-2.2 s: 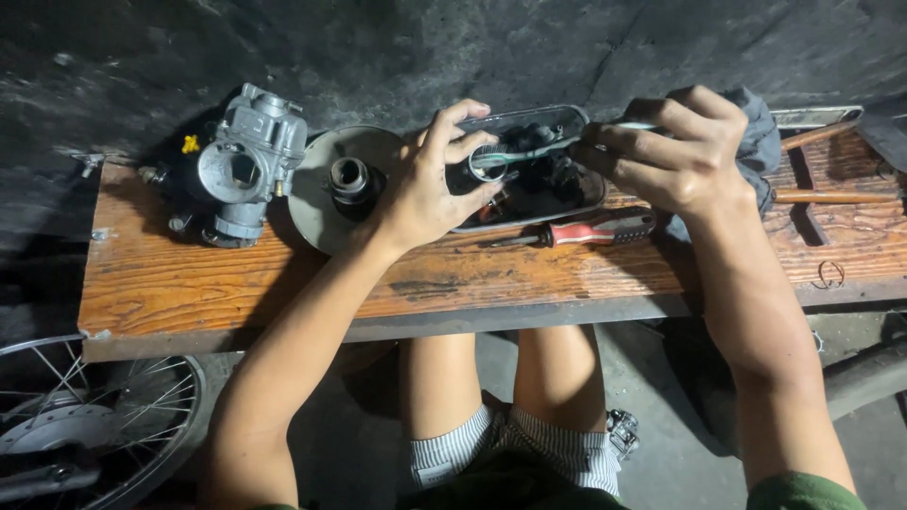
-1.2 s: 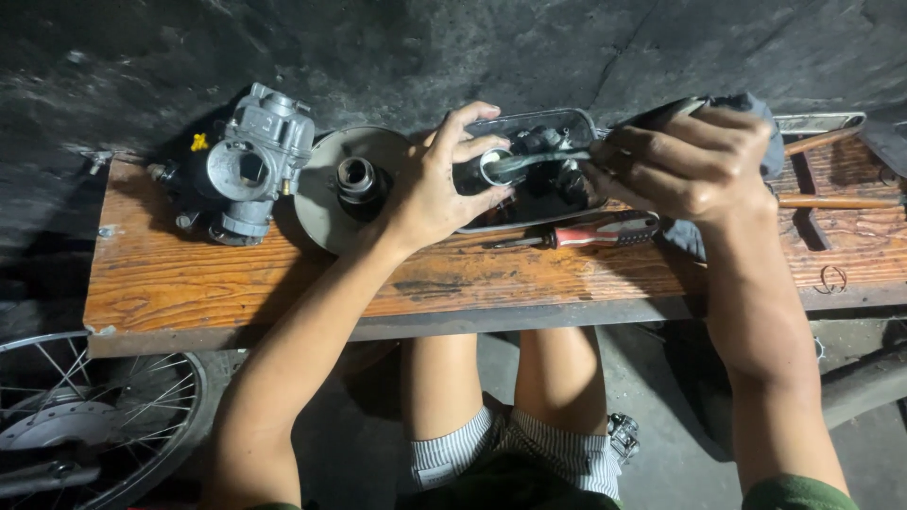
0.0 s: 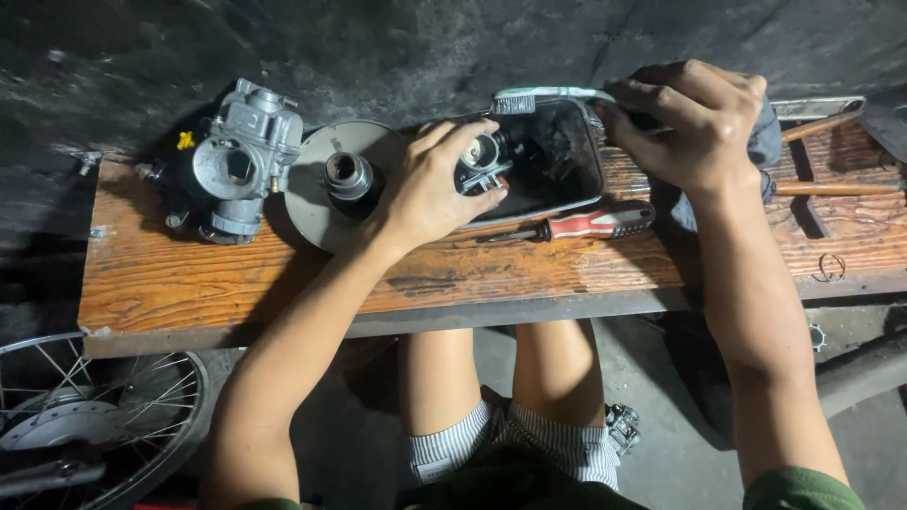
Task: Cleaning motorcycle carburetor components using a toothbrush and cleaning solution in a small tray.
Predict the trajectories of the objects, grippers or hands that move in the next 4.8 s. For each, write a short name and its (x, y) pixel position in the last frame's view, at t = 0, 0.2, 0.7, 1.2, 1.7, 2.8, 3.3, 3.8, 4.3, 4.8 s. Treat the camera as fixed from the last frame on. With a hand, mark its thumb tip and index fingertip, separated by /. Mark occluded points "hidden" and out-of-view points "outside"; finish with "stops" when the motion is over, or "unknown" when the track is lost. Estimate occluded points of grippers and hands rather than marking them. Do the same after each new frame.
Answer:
green and white toothbrush: (592, 95) (618, 70) (604, 98) (507, 132) (525, 91) (522, 111) (545, 88) (499, 151) (518, 143) (586, 100)
small carburetor with orange float: (478, 160) (481, 149) (486, 157) (495, 165) (512, 155) (511, 170) (510, 156) (490, 172) stops
left hand: (505, 195)/(496, 128) (501, 182)/(476, 113) (484, 157)/(467, 89) (487, 146)/(469, 109) (486, 142)/(479, 118) (501, 215)/(500, 130) (496, 214)/(485, 95) (468, 203)/(492, 105) (458, 210)/(494, 137) (453, 213)/(496, 128)
right hand: (598, 96)/(617, 94) (631, 74)/(648, 70) (580, 148)/(602, 101) (503, 196)/(513, 130) (512, 162)/(517, 112) (534, 181)/(526, 97) (538, 186)/(540, 95) (517, 188)/(513, 103) (522, 184)/(525, 105) (601, 108)/(607, 93)

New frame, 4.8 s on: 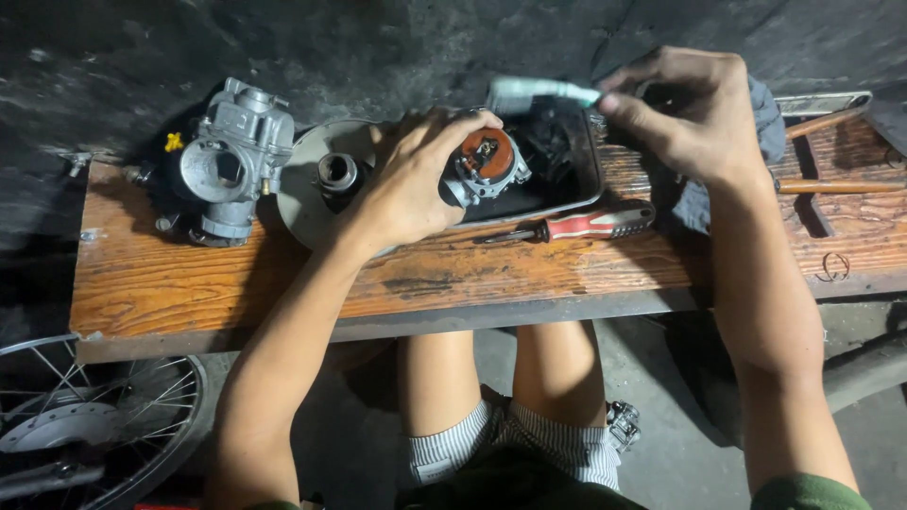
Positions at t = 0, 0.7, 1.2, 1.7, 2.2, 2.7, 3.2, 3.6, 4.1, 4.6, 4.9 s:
green and white toothbrush: (584, 95) (566, 138) (572, 154) (585, 115) (590, 149) (589, 150) (584, 127) (589, 136) (590, 136) (582, 136) (573, 140)
left hand: (448, 212)/(492, 124) (451, 204)/(494, 131) (455, 211)/(495, 131) (455, 214)/(489, 130) (454, 208)/(494, 133) (454, 209)/(494, 131) (465, 206)/(484, 119) (471, 184)/(480, 116) (476, 202)/(473, 137) (465, 200)/(458, 139) (463, 203)/(474, 111)
right hand: (599, 103)/(605, 87) (581, 154)/(586, 128) (596, 171)/(598, 138) (597, 122)/(604, 103) (603, 160)/(598, 133) (607, 165)/(601, 133) (605, 130)/(622, 116) (604, 136)/(635, 129) (601, 140)/(608, 119) (594, 143)/(600, 125) (585, 147)/(597, 135)

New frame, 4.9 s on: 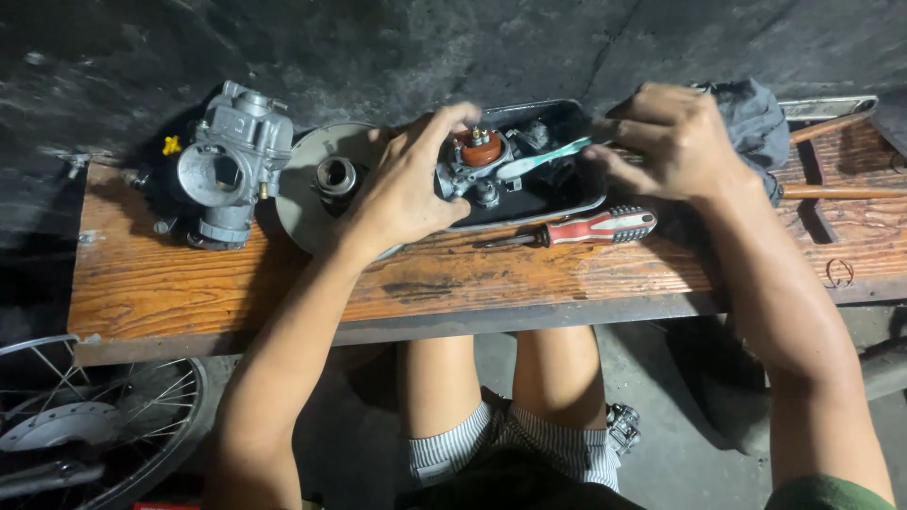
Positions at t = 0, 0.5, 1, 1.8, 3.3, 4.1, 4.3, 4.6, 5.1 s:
green and white toothbrush: (575, 146) (571, 151) (572, 149) (573, 151) (567, 153) (558, 159) (569, 149) (576, 145) (557, 159)
left hand: (463, 208)/(476, 116) (460, 206)/(488, 130) (454, 207)/(490, 127) (433, 195)/(490, 121) (478, 176)/(485, 107) (477, 171)/(483, 105) (477, 170)/(482, 104) (478, 172)/(484, 112) (478, 172)/(484, 117)
right hand: (588, 153)/(600, 141) (578, 159)/(590, 138) (579, 156)/(590, 133) (579, 156)/(587, 134) (579, 159)/(582, 140) (576, 164)/(578, 147) (584, 155)/(587, 137) (587, 150)/(591, 129) (569, 168)/(572, 150)

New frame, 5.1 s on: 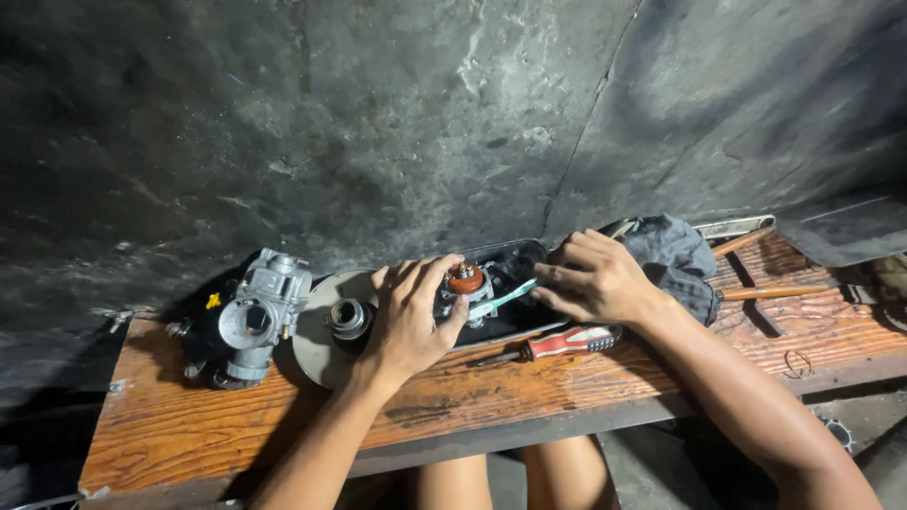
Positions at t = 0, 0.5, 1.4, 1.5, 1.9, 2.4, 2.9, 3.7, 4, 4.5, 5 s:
green and white toothbrush: (527, 286) (533, 278) (530, 285) (543, 273) (539, 275) (532, 283) (540, 275) (534, 280) stops
right hand: (538, 293)/(537, 278) (547, 283)/(547, 267) (542, 290)/(543, 274) (553, 278)/(556, 262) (548, 280)/(551, 265) (542, 289)/(545, 273) (551, 279)/(554, 263) (546, 286)/(550, 270) stops

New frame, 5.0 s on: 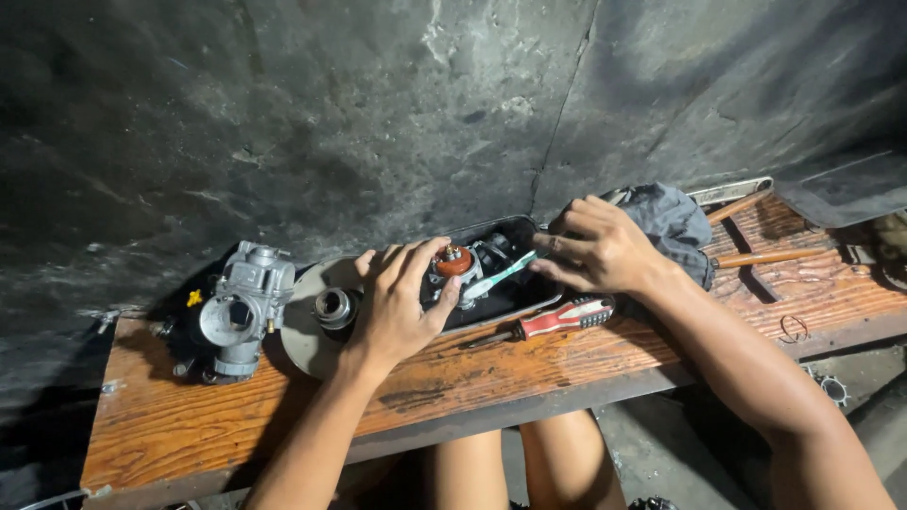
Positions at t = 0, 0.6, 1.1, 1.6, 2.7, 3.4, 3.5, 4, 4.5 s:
green and white toothbrush: (524, 261) (513, 266) (527, 237) (525, 240) (526, 247) (520, 236) (524, 250) (527, 256) (526, 261)
left hand: (458, 281)/(450, 239) (457, 279)/(450, 240) (445, 274)/(450, 244) (443, 273)/(450, 245) (456, 280)/(446, 251) (444, 292)/(436, 261) (451, 291)/(437, 264) (439, 309)/(459, 266) (437, 301)/(458, 263)
right hand: (537, 265)/(538, 248) (521, 273)/(527, 264) (540, 235)/(557, 214) (529, 239)/(551, 214) (540, 245)/(569, 225) (531, 235)/(558, 217) (532, 254)/(558, 228) (534, 261)/(551, 230) (533, 268)/(544, 237)

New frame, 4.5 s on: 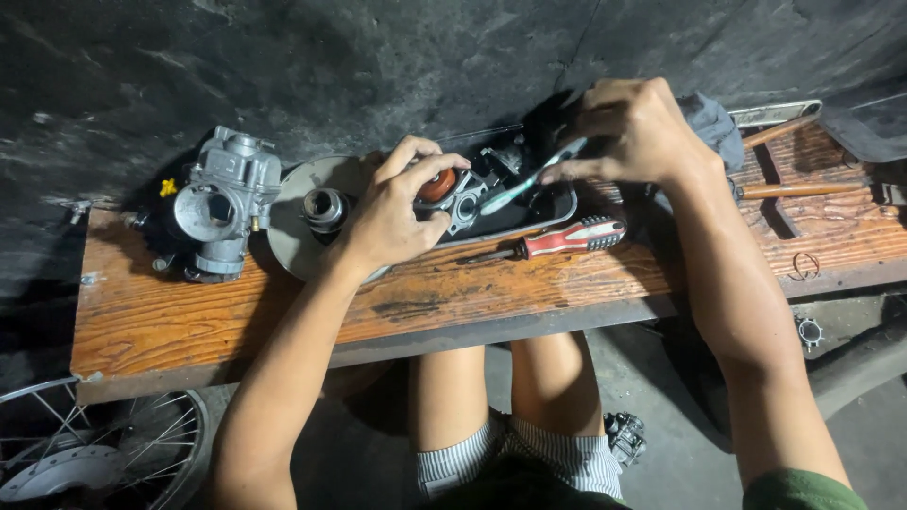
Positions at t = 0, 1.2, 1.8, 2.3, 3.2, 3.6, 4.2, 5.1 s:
green and white toothbrush: (540, 173) (527, 156) (525, 153) (524, 156) (500, 173) (484, 182) (486, 184) (537, 169)
left hand: (439, 211)/(465, 169) (408, 211)/(469, 163) (427, 205)/(459, 150) (434, 210)/(457, 147) (412, 182)/(451, 154) (413, 183)/(450, 158) (421, 190)/(454, 163) (417, 184)/(452, 165)
right hand: (547, 181)/(563, 146) (535, 160)/(565, 132) (534, 157)/(547, 121) (531, 158)/(550, 127) (507, 171)/(563, 167) (485, 185)/(524, 171) (502, 182)/(522, 175) (550, 173)/(572, 145)

